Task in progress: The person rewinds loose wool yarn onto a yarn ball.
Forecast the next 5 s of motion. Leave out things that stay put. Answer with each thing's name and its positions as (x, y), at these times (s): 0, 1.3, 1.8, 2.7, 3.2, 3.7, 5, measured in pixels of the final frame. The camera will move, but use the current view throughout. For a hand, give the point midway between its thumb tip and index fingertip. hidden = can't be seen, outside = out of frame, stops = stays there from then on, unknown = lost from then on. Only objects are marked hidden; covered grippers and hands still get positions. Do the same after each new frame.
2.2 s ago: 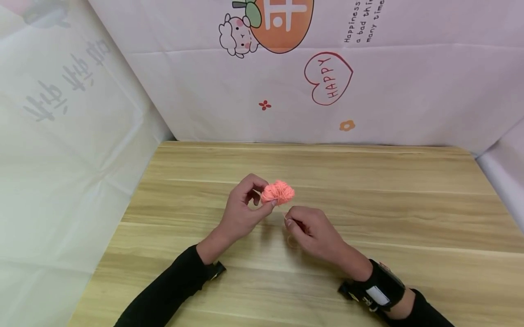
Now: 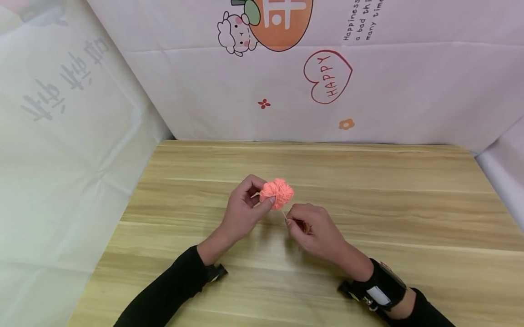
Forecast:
coral pink yarn ball: (278, 193) (282, 223) (284, 231) (276, 193) (279, 207) (287, 237) (273, 192)
left hand: (277, 196) (284, 220) (285, 227) (276, 194) (282, 207) (291, 229) (271, 191)
right hand: (296, 225) (303, 218) (303, 217) (297, 227) (300, 223) (301, 218) (294, 226)

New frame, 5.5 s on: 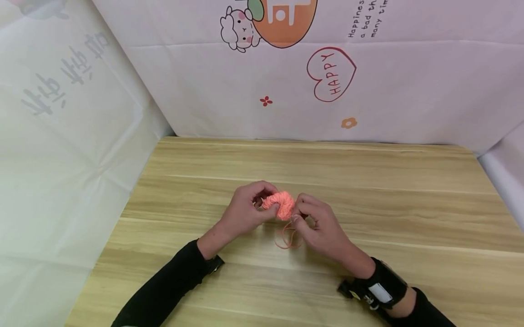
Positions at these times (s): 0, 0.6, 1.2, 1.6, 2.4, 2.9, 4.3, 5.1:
coral pink yarn ball: (281, 204) (288, 239) (289, 231) (284, 209) (278, 201) (282, 229) (279, 197) (280, 211)
left hand: (282, 203) (293, 231) (289, 222) (282, 203) (278, 199) (285, 223) (276, 196) (280, 207)
right hand: (303, 222) (304, 221) (301, 218) (293, 218) (297, 225) (300, 221) stops

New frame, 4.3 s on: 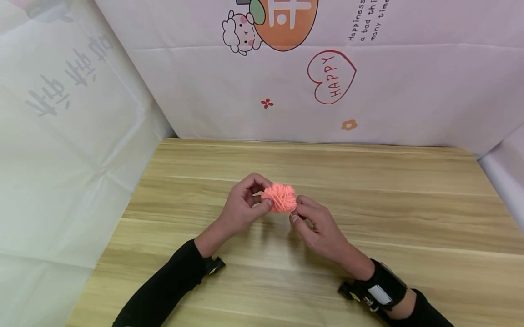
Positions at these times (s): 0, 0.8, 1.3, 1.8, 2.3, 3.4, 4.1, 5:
coral pink yarn ball: (280, 198) (280, 211) (285, 234) (286, 237) (286, 221) (281, 204) (283, 233) (286, 231)
left hand: (276, 197) (280, 208) (286, 228) (285, 229) (284, 214) (280, 203) (286, 226) (285, 220)

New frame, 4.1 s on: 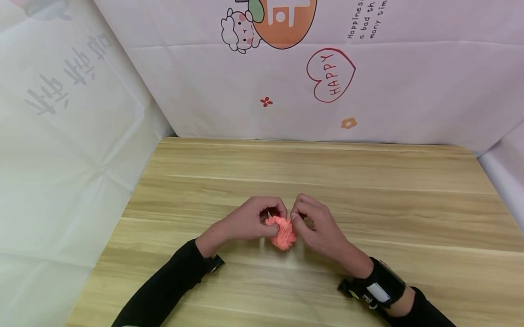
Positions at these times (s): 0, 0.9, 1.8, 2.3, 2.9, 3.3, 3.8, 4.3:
coral pink yarn ball: (282, 232) (284, 229) (278, 197) (278, 195) (287, 199) (286, 204) (285, 206) hidden
left hand: (285, 225) (284, 219) (275, 192) (276, 193) (283, 201) stops
right hand: (298, 219) (297, 218) (292, 218) (294, 216) (303, 207) stops

